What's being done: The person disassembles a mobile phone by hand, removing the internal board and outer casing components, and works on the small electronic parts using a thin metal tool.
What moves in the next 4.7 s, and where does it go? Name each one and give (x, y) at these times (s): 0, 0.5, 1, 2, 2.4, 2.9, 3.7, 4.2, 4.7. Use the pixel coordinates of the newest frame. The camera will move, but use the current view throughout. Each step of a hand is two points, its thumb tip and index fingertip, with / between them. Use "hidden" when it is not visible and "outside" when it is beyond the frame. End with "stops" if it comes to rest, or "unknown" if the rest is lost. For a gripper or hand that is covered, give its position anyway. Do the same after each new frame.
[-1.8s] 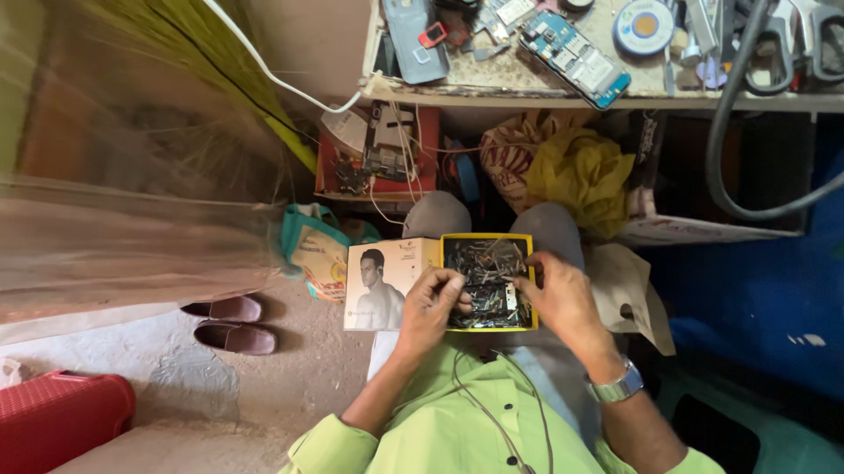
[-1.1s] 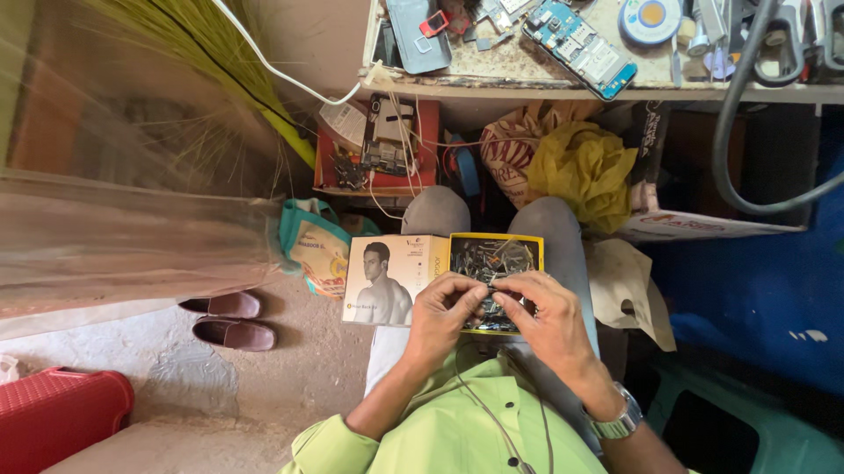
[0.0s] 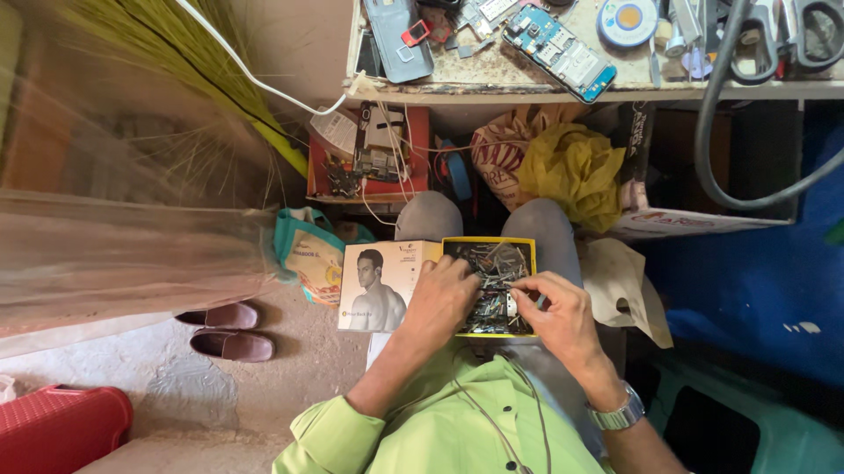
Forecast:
black phone housing frame: (491, 308) (493, 309) (500, 317) (500, 321) (499, 321) (511, 320) (507, 313) stops
thin metal spudger: (654, 57) (654, 57) (654, 57) (654, 57) (654, 57) (654, 57) (654, 31) (654, 15) (667, 4)
left hand: (480, 293)/(475, 288) (487, 294)/(481, 288) (498, 299)/(489, 295) (495, 301)/(489, 305) (493, 302)/(489, 305) (503, 309)/(509, 301) (502, 301)/(514, 288) (503, 298)/(519, 290) (499, 300)/(511, 295)
right hand: (516, 293)/(517, 284) (516, 295)/(516, 282) (522, 307)/(521, 291) (525, 304)/(519, 295) (530, 303)/(516, 292) (532, 287)/(523, 278) (641, 52)/(658, 55) (669, 34)/(665, 54) (669, 57)/(687, 56)

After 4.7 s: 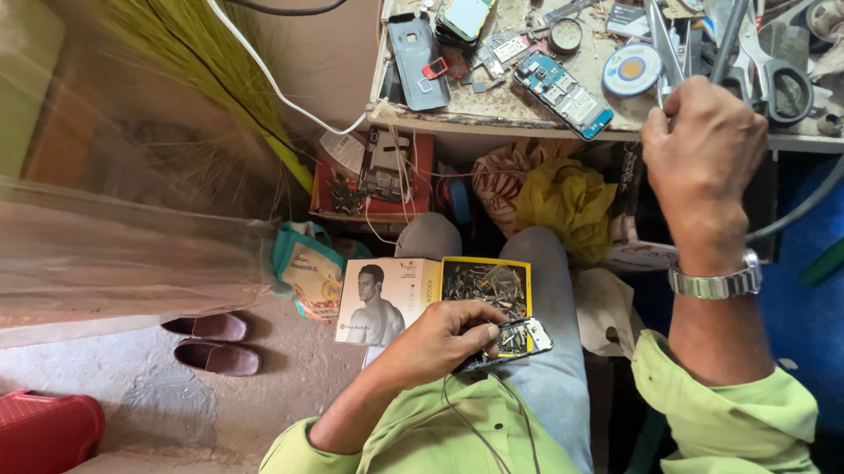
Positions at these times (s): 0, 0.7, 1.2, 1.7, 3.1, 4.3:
thin metal spudger: (658, 72) (637, 33) (643, 46) (630, 50) (619, 206) (608, 333)
right hand: (659, 116)/(675, 117) (650, 94)/(660, 77) (651, 122)/(654, 65) (648, 83)/(643, 88) (633, 190)/(610, 219) (563, 338)/(573, 325)

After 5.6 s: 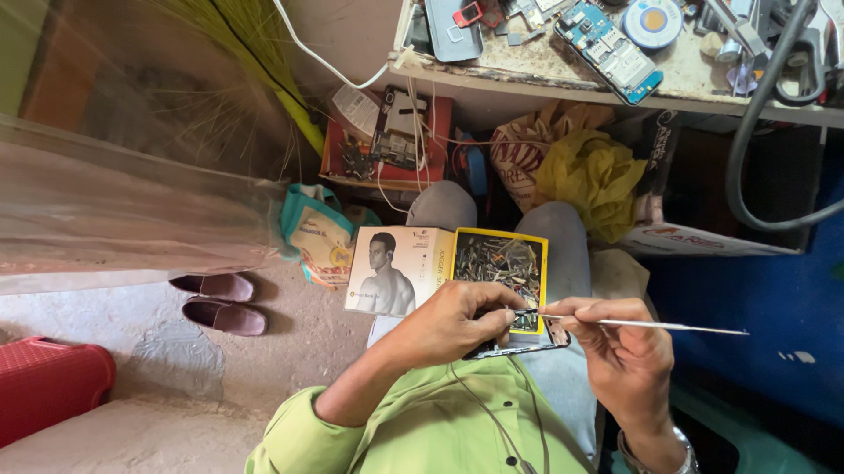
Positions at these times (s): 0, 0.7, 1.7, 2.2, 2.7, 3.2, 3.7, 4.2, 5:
thin metal spudger: (636, 324) (647, 313) (560, 281) (578, 279) (580, 278) (577, 279) (587, 282) (576, 328) (664, 275)
left hand: (508, 316)/(521, 310) (509, 318)/(507, 316) (511, 315)/(507, 314) (517, 320)/(514, 314) (518, 313)/(515, 320) (515, 320)/(508, 314) (507, 317)/(505, 304) (510, 328)/(501, 308) (498, 318)/(512, 312)
right hand: (570, 324)/(582, 311) (584, 317)/(598, 305) (553, 310)/(541, 311) (550, 310)/(546, 316) (549, 311)/(547, 318) (546, 309)/(544, 316) (552, 314)/(548, 295) (552, 329)/(556, 310) (641, 282)/(593, 288)

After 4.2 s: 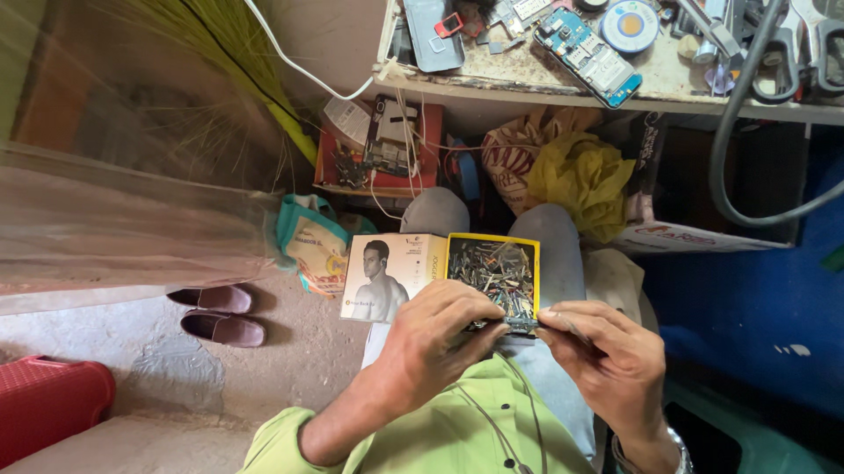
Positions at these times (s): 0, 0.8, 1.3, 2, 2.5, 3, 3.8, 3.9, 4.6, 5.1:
black phone housing frame: (512, 327) (507, 335) (507, 338) (506, 341) (509, 341) (511, 341) (511, 344) (511, 344) (508, 348) (504, 343)
thin metal spudger: (570, 329) (653, 275) (636, 337) (619, 315) (635, 303) (549, 288) (554, 292) (550, 292) (536, 290) (555, 281)
left hand: (504, 331)/(494, 312) (493, 322)/(507, 315) (494, 321)/(508, 319) (494, 326)/(509, 321) (495, 321)/(512, 320) (499, 324)/(511, 317) (500, 326)/(507, 326) (499, 327)/(506, 329) (507, 326)/(495, 324) (491, 322)/(497, 326)
right hand: (546, 331)/(549, 312) (631, 282)/(585, 289) (554, 333)/(555, 317) (540, 320)/(548, 308) (567, 308)/(568, 301) (539, 318)/(530, 309) (524, 326)/(521, 320) (524, 325)/(522, 321) (522, 325)/(514, 325) (525, 319)/(521, 324)

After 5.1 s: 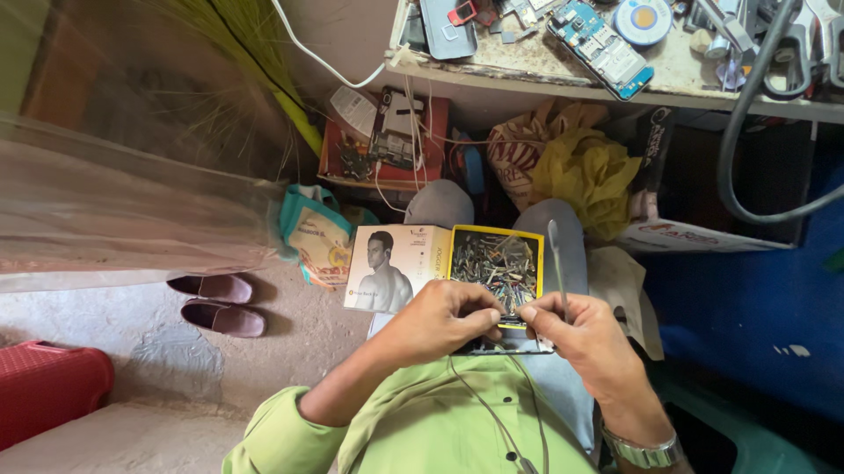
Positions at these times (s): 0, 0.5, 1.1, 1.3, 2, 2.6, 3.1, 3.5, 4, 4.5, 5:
black phone housing frame: (506, 337) (506, 335) (505, 338) (506, 338) (511, 344) (507, 306) (506, 260) (501, 262) (502, 261) (489, 283) (484, 276)
thin metal spudger: (559, 276) (583, 276) (579, 276) (579, 275) (583, 267) (599, 236) (616, 161) (595, 177) (613, 235) (560, 248) (725, 7)
left hand: (494, 315)/(500, 319) (493, 313)/(502, 321) (494, 316)/(504, 324) (494, 318)/(506, 325) (496, 316)/(514, 320) (444, 262)/(462, 274) (432, 230)/(455, 240) (447, 250)/(447, 232) (461, 269)/(461, 244) (444, 261)/(442, 230) (446, 259)/(445, 234)
right hand: (528, 313)/(524, 318) (538, 314)/(527, 316) (540, 315)/(530, 317) (542, 315)/(532, 318) (545, 307)/(531, 308) (550, 280)/(536, 282) (552, 220)/(537, 221) (557, 234)/(544, 231) (552, 270)/(552, 246) (532, 277)/(533, 266) (724, 53)/(733, 30)

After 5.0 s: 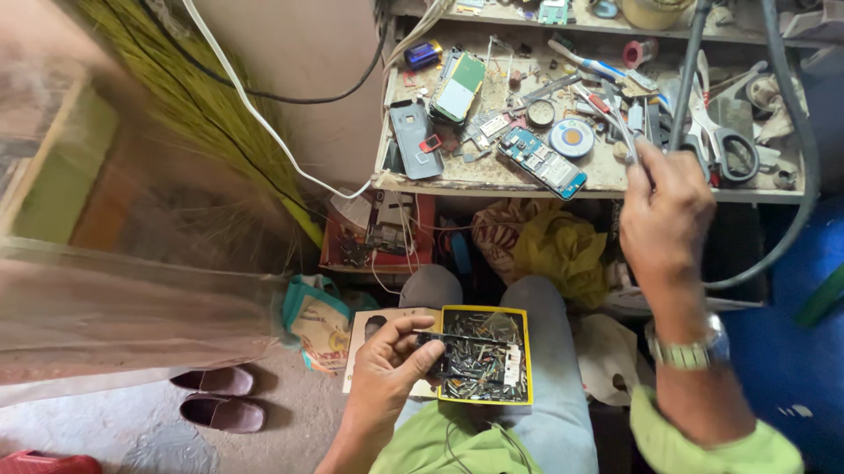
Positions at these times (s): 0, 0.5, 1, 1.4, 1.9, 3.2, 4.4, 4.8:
black phone housing frame: (470, 361) (470, 343) (472, 338) (484, 330) (629, 256) (566, 293) (507, 301) (505, 303)
phone body with blue circuit board: (542, 162) (542, 162) (542, 162) (542, 162) (542, 162) (507, 287) (506, 308) (505, 312)
thin metal spudger: (628, 137) (590, 115) (595, 130) stops
left hand: (434, 347)/(432, 323) (435, 330)/(430, 307) (444, 324)/(437, 297) (455, 329)/(434, 281) (552, 195)/(562, 214) (510, 312)/(515, 266) (492, 297)/(521, 276) (501, 301)/(517, 275)
right hand: (636, 169)/(638, 152) (592, 156)/(595, 144) (517, 325)/(503, 325) (522, 332)/(507, 330) (678, 282)/(637, 269) (572, 348)/(578, 323) (499, 350)/(522, 312) (492, 356)/(525, 310)

